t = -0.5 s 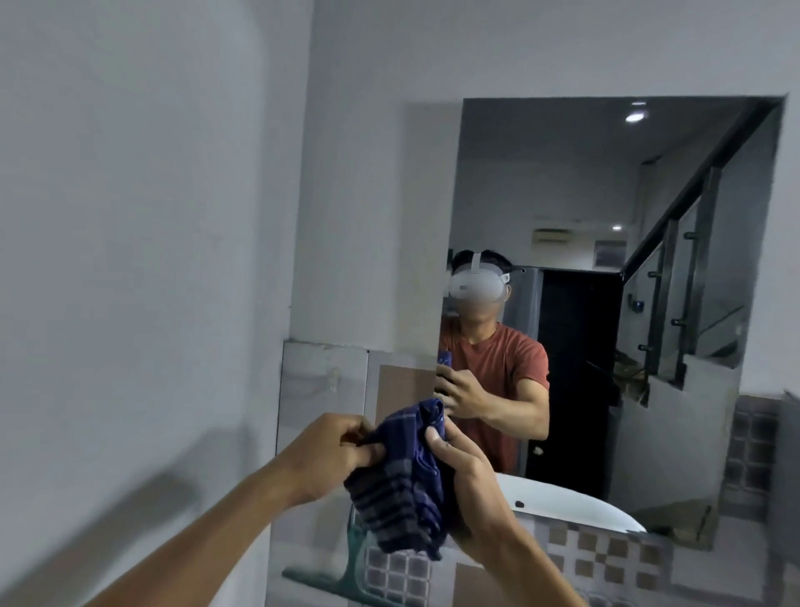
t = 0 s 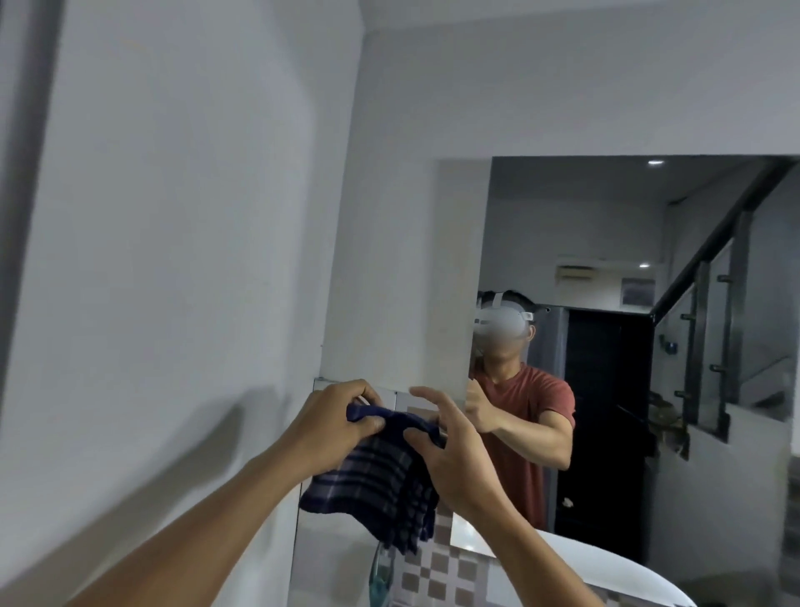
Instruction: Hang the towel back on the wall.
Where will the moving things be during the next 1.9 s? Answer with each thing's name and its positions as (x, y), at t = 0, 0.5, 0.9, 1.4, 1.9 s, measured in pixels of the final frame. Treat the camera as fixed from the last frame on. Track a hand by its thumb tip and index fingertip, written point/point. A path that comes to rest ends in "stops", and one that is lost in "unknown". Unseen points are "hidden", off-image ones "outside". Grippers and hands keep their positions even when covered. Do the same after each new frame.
dark blue plaid towel: (379, 476) (365, 400) (363, 410) (357, 421) (358, 431)
left hand: (385, 417)/(385, 411) (357, 352)/(358, 353) (348, 364)/(350, 368) (346, 382)/(350, 374) (349, 402)/(353, 386)
right hand: (409, 428)/(409, 389) (399, 363)/(382, 352) (382, 392)/(381, 390) (367, 402)/(366, 380) (367, 409)/(369, 390)

